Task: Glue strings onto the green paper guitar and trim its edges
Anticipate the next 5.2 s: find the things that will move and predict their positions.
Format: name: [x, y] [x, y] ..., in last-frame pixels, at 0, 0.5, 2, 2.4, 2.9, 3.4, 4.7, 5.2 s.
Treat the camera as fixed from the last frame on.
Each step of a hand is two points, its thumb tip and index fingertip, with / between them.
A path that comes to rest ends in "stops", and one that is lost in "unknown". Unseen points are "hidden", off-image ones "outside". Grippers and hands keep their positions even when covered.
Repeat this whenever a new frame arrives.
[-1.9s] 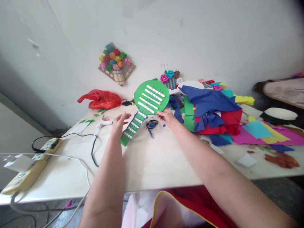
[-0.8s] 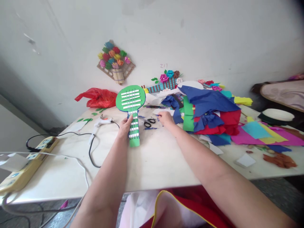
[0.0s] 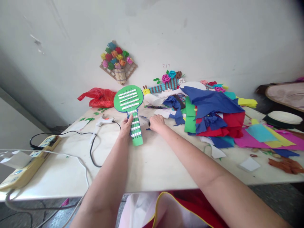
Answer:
green paper guitar: [130, 106] [128, 106] [118, 107] [121, 107] [125, 105] [123, 106] [118, 109] [117, 109]
black-handled scissors: [148, 122] [151, 116] [154, 107] [154, 107] [154, 107] [154, 107] [146, 119] [146, 118]
left hand: [133, 115]/[135, 118] [133, 115]/[134, 116] [121, 113]/[125, 115] [126, 113]/[129, 116] [131, 113]/[133, 115] [127, 112]/[131, 114] [128, 113]/[129, 115] [129, 114]/[128, 114]
right hand: [151, 126]/[151, 122] [153, 121]/[152, 118] [144, 128]/[147, 123] [140, 123]/[141, 118] [151, 122]/[154, 121] [138, 130]/[136, 129] [142, 123]/[145, 119] [144, 124]/[145, 118]

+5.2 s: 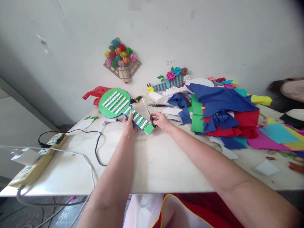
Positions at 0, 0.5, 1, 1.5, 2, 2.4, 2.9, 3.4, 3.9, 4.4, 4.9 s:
green paper guitar: [121, 108] [119, 109] [116, 109] [116, 111] [116, 112] [117, 112] [116, 112] stops
black-handled scissors: [150, 117] [150, 118] [154, 115] [159, 119] [159, 116] [162, 114] [158, 122] [161, 123] [162, 120] [160, 123] [164, 116]
right hand: [149, 122]/[149, 117] [149, 124]/[150, 118] [152, 120]/[154, 116] [159, 125]/[157, 121] [159, 120]/[159, 120] [161, 116]/[159, 119] [159, 127]/[159, 121] [162, 128]/[163, 125] [157, 118]/[161, 122] [161, 126]/[158, 125] [163, 122]/[162, 120]

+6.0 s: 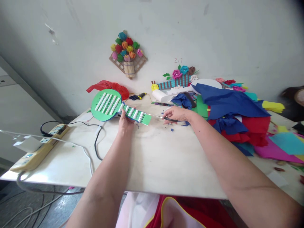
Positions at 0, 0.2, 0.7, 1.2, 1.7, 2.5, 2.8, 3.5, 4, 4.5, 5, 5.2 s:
right hand: [163, 125]/[163, 122] [162, 124]/[162, 122] [160, 124]/[160, 120] [159, 123]/[160, 122] [157, 124]/[159, 122] [158, 124]/[159, 122] [157, 121]/[157, 118] [156, 124]/[157, 123] [157, 125]/[160, 123] [158, 124]/[162, 123] stops

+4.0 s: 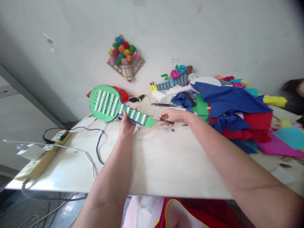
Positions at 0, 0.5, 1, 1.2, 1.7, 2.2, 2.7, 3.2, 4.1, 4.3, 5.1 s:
right hand: [157, 127]/[160, 124] [159, 126]/[162, 124] [158, 126]/[162, 124] [159, 126]/[163, 124] [165, 126]/[165, 120] [167, 124]/[164, 119] [166, 124]/[164, 119] [163, 125]/[163, 120] [163, 123]/[162, 119] stops

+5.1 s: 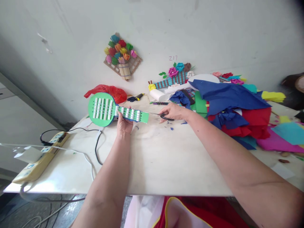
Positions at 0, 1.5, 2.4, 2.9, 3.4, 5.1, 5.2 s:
green paper guitar: [111, 110] [122, 102] [123, 104] [121, 106] [120, 106] [124, 106] [124, 106]
black-handled scissors: [160, 115] [153, 116] [157, 117] [154, 117] [152, 117] stops
left hand: [119, 111]/[124, 108] [133, 110]/[137, 109] [133, 111]/[135, 109] [132, 110]/[134, 110] [132, 110]/[134, 110] [134, 110]/[136, 108] [134, 110]/[136, 109]
right hand: [160, 123]/[158, 119] [151, 122]/[153, 120] [156, 124]/[158, 120] [154, 124]/[157, 120] [151, 123]/[154, 121] stops

